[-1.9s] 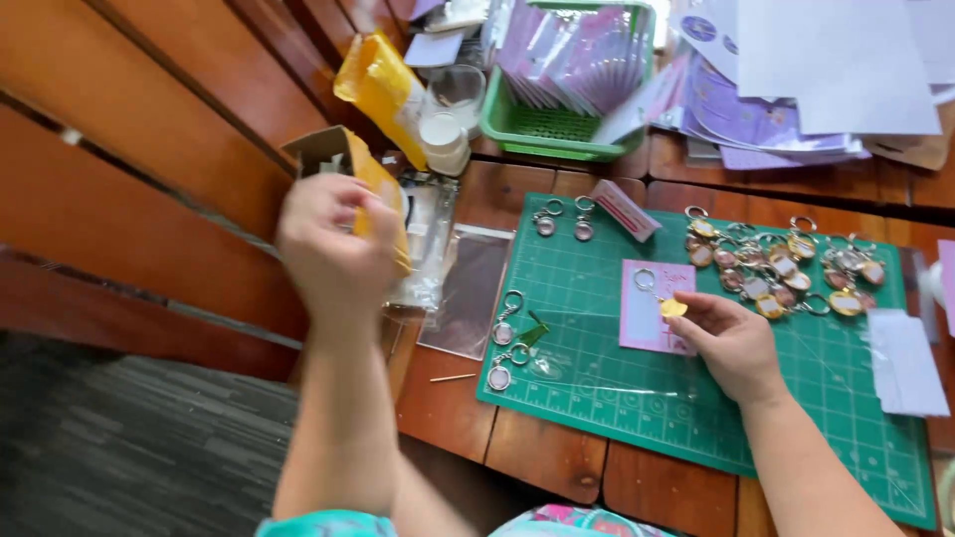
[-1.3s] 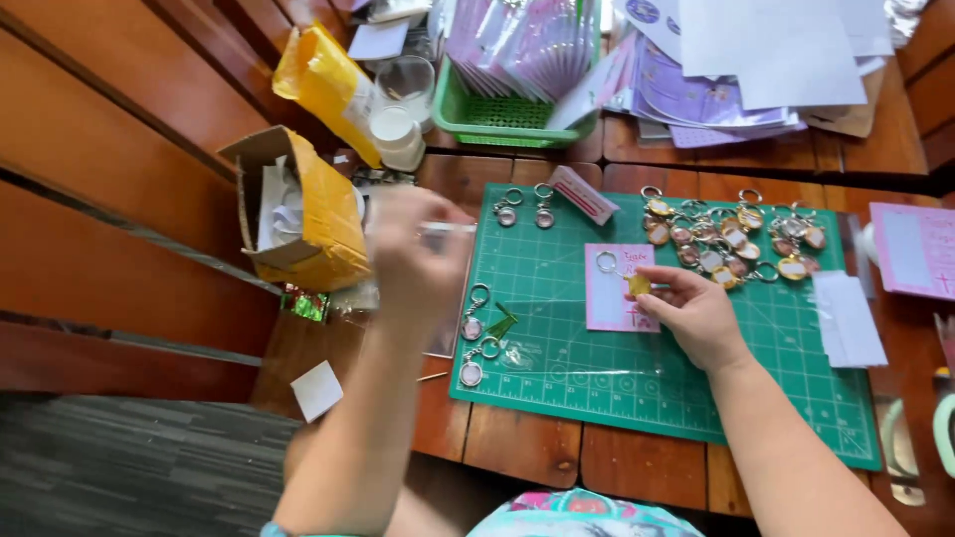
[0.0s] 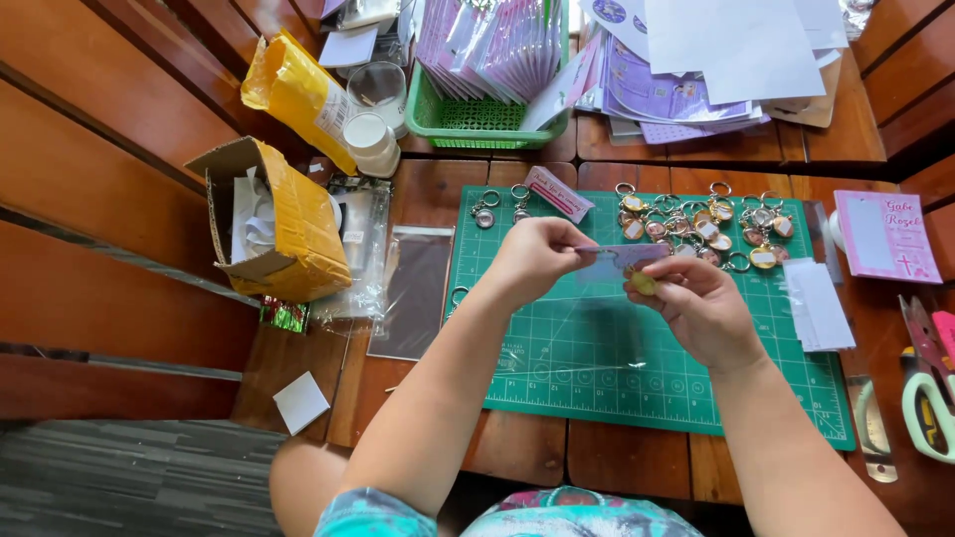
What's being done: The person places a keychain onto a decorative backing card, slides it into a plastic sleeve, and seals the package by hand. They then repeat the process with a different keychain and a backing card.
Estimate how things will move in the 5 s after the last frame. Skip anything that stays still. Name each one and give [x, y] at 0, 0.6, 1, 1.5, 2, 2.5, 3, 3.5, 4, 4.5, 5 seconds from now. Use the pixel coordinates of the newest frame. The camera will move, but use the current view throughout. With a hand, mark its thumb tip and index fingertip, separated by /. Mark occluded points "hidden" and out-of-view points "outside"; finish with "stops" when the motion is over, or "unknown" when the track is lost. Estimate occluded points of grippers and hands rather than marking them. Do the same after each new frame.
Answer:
pink printed backing card: [619, 263] [596, 267] [592, 271] [594, 271] [596, 259] [593, 254] [591, 259] [589, 259] [589, 255] [612, 246] [618, 242]
gold photo keychain: [634, 276] [606, 269] [600, 273] [589, 277] [592, 268] [582, 264] [581, 266] [581, 269] [580, 264] [599, 260] [606, 256]
left hand: [576, 263]/[594, 255] [559, 230]/[562, 242] [562, 230]/[586, 254] [562, 233]/[585, 250] [563, 226]/[587, 243] [556, 213]/[582, 235] [558, 214]/[575, 246] [557, 214]/[570, 247] [555, 214]/[572, 244] [564, 222]/[592, 231] [575, 225]/[604, 231]
right hand: [657, 289]/[650, 271] [631, 293]/[628, 277] [616, 299]/[617, 281] [606, 304]/[600, 284] [606, 299]/[605, 271] [581, 294]/[584, 270] [583, 295]/[582, 274] [585, 298]/[585, 278] [586, 305]/[587, 267] [610, 270]/[610, 271] [619, 268]/[619, 274]

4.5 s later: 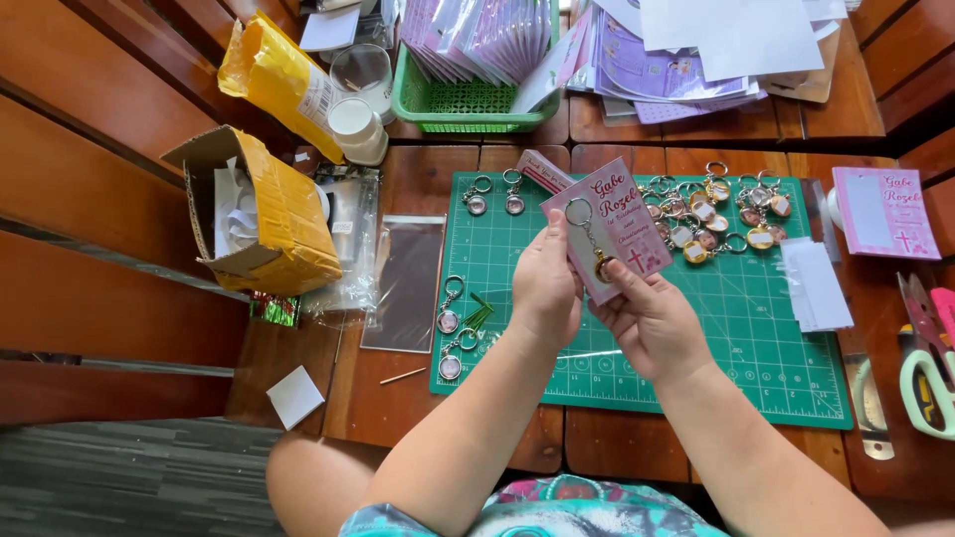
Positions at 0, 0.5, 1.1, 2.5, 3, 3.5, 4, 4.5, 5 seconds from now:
pink printed backing card: [607, 230] [614, 226] [622, 233] [827, 285] [792, 277] [765, 259] [701, 274] [708, 292] [705, 291]
gold photo keychain: [594, 245] [601, 241] [605, 245] [805, 299] [772, 290] [750, 274] [696, 292] [703, 307] [704, 306]
clear plastic sleeve: [582, 337] [582, 337] [582, 337] [702, 372] [629, 313] [618, 323] [599, 337] [625, 318] [624, 310]
left hand: [558, 207]/[587, 215] [569, 209]/[600, 215] [586, 204]/[591, 205] [667, 330]/[655, 343] [623, 251]/[620, 258] [618, 272]/[615, 280] [618, 295]/[616, 295] [615, 288]/[608, 293] [614, 282]/[609, 289]
right hand: [606, 255]/[605, 256] [615, 253]/[615, 259] [614, 262]/[622, 261] [823, 329]/[830, 295] [800, 311]/[808, 274] [784, 288]/[807, 229] [734, 297]/[728, 243] [738, 310]/[730, 270] [738, 306]/[726, 270]

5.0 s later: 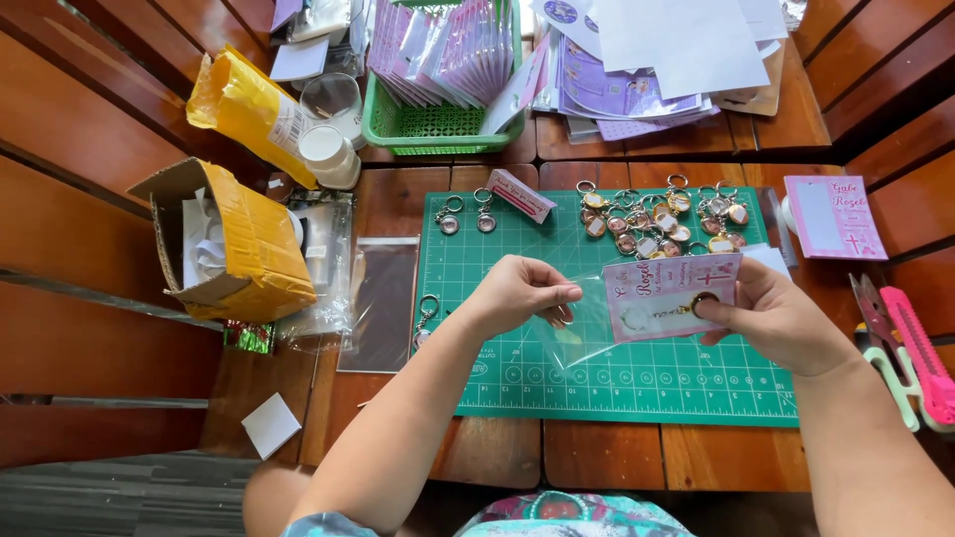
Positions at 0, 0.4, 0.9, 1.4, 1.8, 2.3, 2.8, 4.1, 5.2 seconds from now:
pink printed backing card: [670, 297] [666, 296] [662, 297] [642, 296] [636, 294] [633, 285] [628, 286] [615, 292] [598, 303]
gold photo keychain: [670, 312] [666, 309] [662, 311] [646, 313] [641, 309] [639, 300] [634, 301] [620, 298] [613, 306]
clear plastic sleeve: [589, 319] [589, 318] [575, 332] [573, 332] [578, 329] [590, 324] [587, 326] [612, 298] [598, 307]
left hand: [581, 293]/[578, 300] [580, 291]/[574, 300] [585, 290]/[584, 296] [598, 309]/[596, 306] [597, 298]/[609, 248] [598, 281]/[605, 253] [599, 286]/[604, 284] [622, 259]/[612, 255] [591, 222]/[609, 221]
right hand: [702, 311]/[689, 277] [697, 307]/[682, 277] [691, 308]/[675, 276] [675, 307]/[653, 277] [671, 297]/[641, 271] [670, 284]/[645, 250] [663, 285]/[639, 249] [652, 252]/[639, 246] [620, 257]/[616, 246]

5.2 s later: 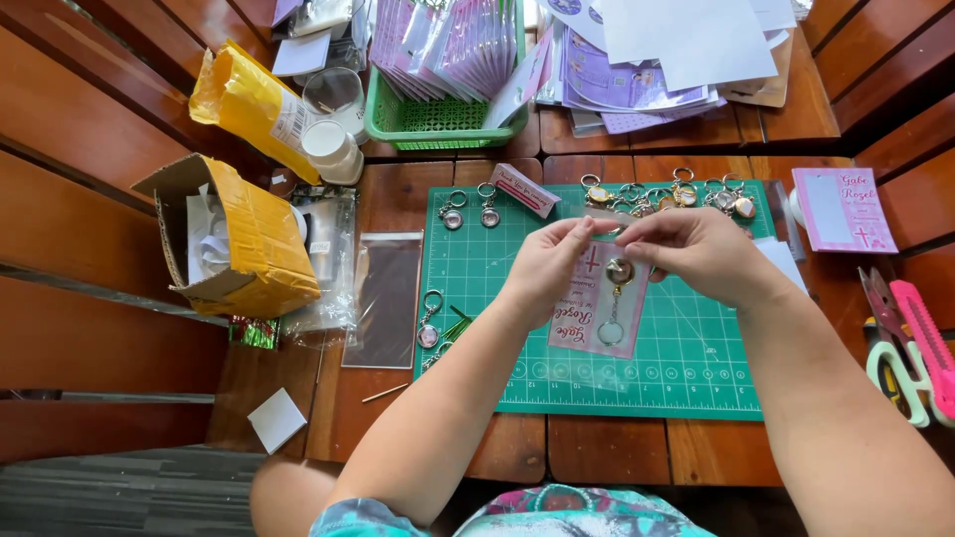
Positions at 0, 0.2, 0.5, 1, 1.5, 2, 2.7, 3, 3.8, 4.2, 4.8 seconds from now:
pink printed backing card: [600, 298] [601, 301] [598, 307] [598, 307] [598, 305] [599, 308] [580, 322] [600, 309] [592, 317] stops
clear plastic sleeve: [600, 303] [601, 305] [598, 310] [598, 310] [598, 308] [599, 309] [580, 322] [600, 309] [592, 317] stops
left hand: [593, 217]/[610, 217] [592, 216]/[610, 216] [584, 218]/[604, 217] [580, 217]/[601, 219] [580, 216]/[600, 219] [580, 218]/[598, 217] [603, 257]/[617, 270] [560, 237]/[610, 258] [585, 259]/[598, 234] [589, 250]/[598, 234] [600, 254]/[608, 240]
right hand: [622, 253]/[618, 241] [621, 251]/[619, 241] [620, 262]/[615, 250] [622, 262]/[625, 257] [612, 262]/[612, 256] [612, 263]/[611, 257] [612, 270]/[587, 246] [625, 260]/[624, 237] [593, 246]/[594, 225] [590, 238]/[590, 232] [601, 230]/[599, 229]

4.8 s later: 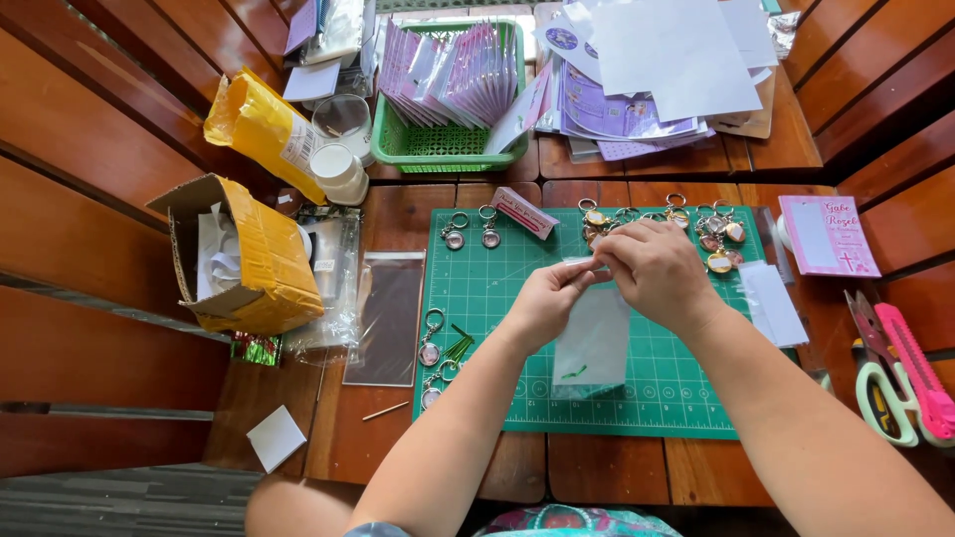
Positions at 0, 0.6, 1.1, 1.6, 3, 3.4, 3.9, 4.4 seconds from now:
clear plastic sleeve: [592, 337] [596, 343] [581, 341] [580, 339] [596, 354] [605, 347] [606, 351] [599, 356]
left hand: [600, 276]/[608, 263] [594, 279]/[610, 264] [569, 272]/[583, 265] [566, 268]/[580, 261] [567, 292]/[568, 288] [566, 292]/[571, 280] [560, 294]/[569, 283] [553, 298]/[563, 291]
right hand: [601, 253]/[599, 252] [644, 213]/[634, 223] [798, 284]/[795, 281] [834, 301]/[796, 269] [606, 293]/[607, 287] [615, 287]/[611, 276] [629, 293]/[621, 284] [637, 301]/[629, 297]

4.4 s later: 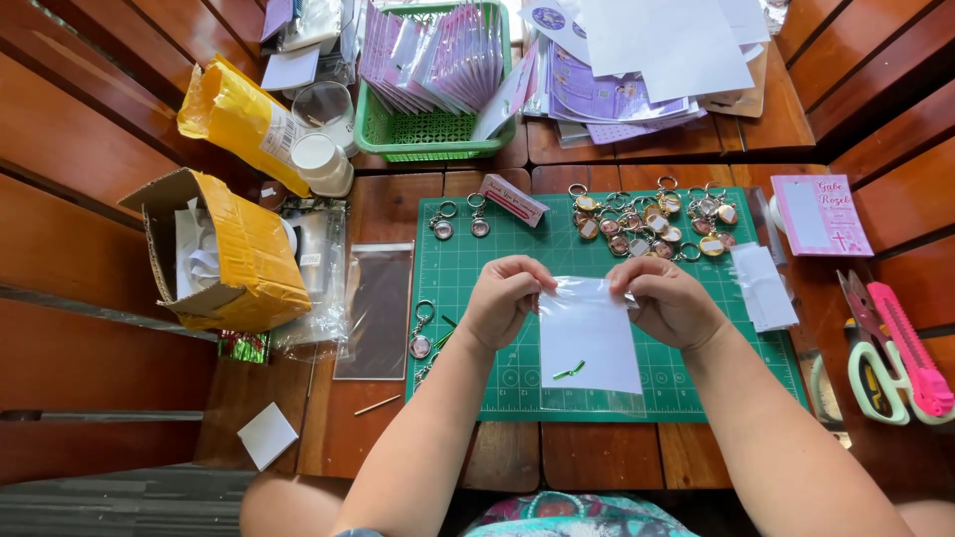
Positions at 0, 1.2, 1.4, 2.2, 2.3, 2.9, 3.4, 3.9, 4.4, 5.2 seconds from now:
pink printed backing card: [588, 336] [592, 320] [583, 302] [596, 295] [597, 296] [586, 297] [586, 296] [597, 291] [590, 283] [591, 263]
clear plastic sleeve: [589, 343] [592, 326] [583, 306] [596, 300] [597, 301] [586, 301] [586, 301] [597, 295] [590, 289] [591, 267]
left hand: [542, 287]/[552, 279] [563, 293]/[555, 259] [570, 272]/[583, 243] [582, 265]/[580, 256] [579, 260]/[575, 250] [568, 244]/[562, 249] [554, 239]/[559, 248] [611, 263]/[590, 265] [575, 264]/[562, 262] [532, 232]/[548, 250]
right hand: [627, 287]/[619, 283] [627, 282]/[629, 286] [616, 278]/[629, 276] [610, 247]/[617, 257] [609, 247]/[617, 257] [603, 247]/[610, 259] [621, 240]/[621, 247] [623, 228]/[623, 239] [602, 250]/[610, 268] [623, 266]/[627, 263]

